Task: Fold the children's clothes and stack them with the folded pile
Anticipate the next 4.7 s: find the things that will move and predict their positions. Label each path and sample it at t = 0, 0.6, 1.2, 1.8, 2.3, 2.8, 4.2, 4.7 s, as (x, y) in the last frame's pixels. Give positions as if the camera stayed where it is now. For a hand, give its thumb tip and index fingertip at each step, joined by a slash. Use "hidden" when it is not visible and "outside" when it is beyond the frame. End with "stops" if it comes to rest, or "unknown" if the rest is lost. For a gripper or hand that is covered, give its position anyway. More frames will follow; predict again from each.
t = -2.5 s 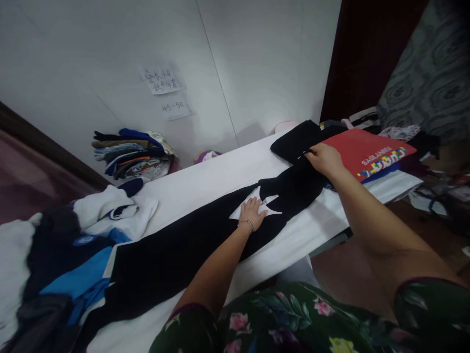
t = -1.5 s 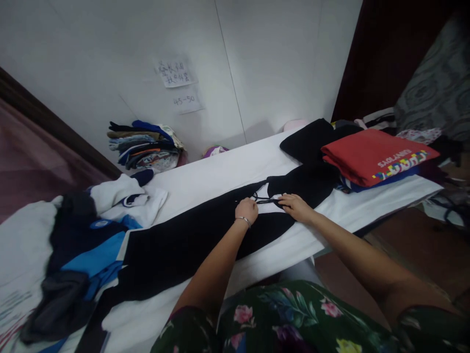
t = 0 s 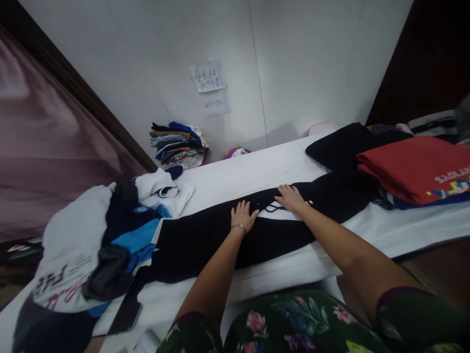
black dress with back straps: (235, 232) (249, 231) (243, 231) (244, 224) stops
left hand: (257, 209)/(250, 202) (226, 220)/(218, 215) (225, 220)/(218, 215) (222, 218)/(214, 212) unknown
right hand: (275, 196)/(276, 188) (278, 197)/(280, 189) (239, 239)/(236, 223) (349, 212)/(353, 201) (358, 195)/(366, 191) (356, 185)/(361, 188) (350, 182)/(346, 172) (318, 182)/(323, 183)

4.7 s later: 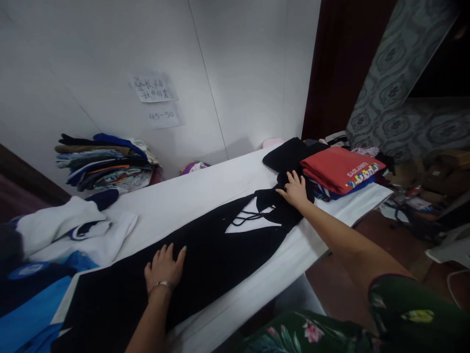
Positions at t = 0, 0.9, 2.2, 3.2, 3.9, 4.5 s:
black dress with back straps: (211, 250) (210, 254) (189, 270) (188, 268) stops
left hand: (183, 248)/(171, 244) (184, 249)/(172, 245) (230, 222)/(226, 216) (235, 222)/(232, 208) unknown
right hand: (277, 189)/(282, 189) (301, 185)/(299, 178) (272, 234)/(269, 221) (247, 247)/(243, 226) (261, 197)/(258, 196) (275, 192)/(274, 195)

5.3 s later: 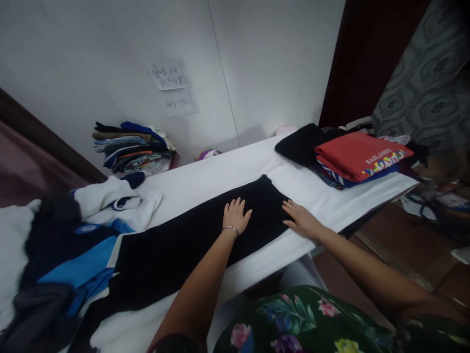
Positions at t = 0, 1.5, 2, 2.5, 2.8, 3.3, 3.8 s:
black dress with back straps: (206, 238) (229, 235) (238, 233) (254, 216) (246, 215) (245, 214) (246, 218)
left hand: (250, 210)/(245, 200) (202, 256)/(197, 244) (212, 257)/(208, 243) (184, 250)/(172, 245) (191, 241)/(180, 234) (194, 242)/(183, 236) (180, 245)/(167, 246)
right hand: (284, 222)/(281, 207) (272, 196)/(272, 196) unknown

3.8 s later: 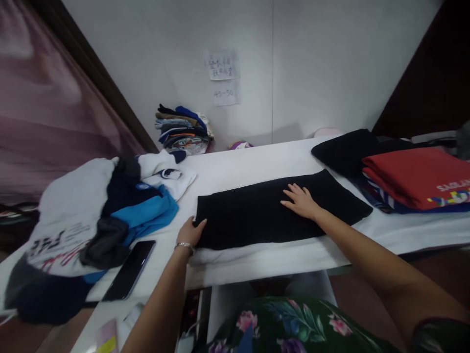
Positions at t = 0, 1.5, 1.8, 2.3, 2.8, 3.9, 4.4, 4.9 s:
black dress with back straps: (269, 212) (257, 205) (263, 207) (261, 222) (255, 216) (255, 216) (255, 216) (258, 206)
left hand: (204, 220)/(193, 217) (199, 209)/(195, 208) (198, 215)/(194, 215) (186, 234)/(179, 233) (184, 247)/(180, 239) (210, 219)/(201, 208) (216, 221)/(209, 210) (260, 216)/(262, 205)
right hand: (280, 203)/(281, 192) (226, 230)/(226, 212) (230, 234)/(228, 218) (242, 241)/(236, 231) (250, 250)/(241, 241) (277, 216)/(272, 204) (311, 207)/(308, 198) (363, 220)/(363, 215)

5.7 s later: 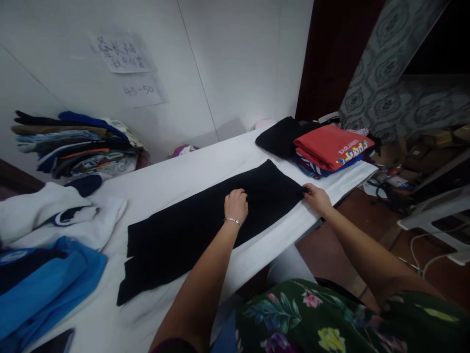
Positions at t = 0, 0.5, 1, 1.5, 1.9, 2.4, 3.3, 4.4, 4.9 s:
black dress with back straps: (215, 218) (216, 215) (218, 217) (219, 213) (220, 213) (220, 213) (224, 217) (234, 215) (228, 215)
left hand: (246, 202)/(250, 198) (253, 202)/(250, 195) (256, 198)/(262, 196) (255, 201)/(260, 198) (255, 193)/(259, 192) (254, 179)/(254, 180) (247, 179)/(243, 176) (256, 198)/(246, 189) (216, 204)/(208, 195)
right hand: (305, 193)/(301, 188) (288, 192)/(282, 190) (282, 195)/(277, 193) (307, 180)/(306, 184) (333, 184)/(333, 178) (267, 200)/(260, 198) (261, 170)/(259, 170) (254, 187)/(252, 178) (254, 182)/(253, 178)

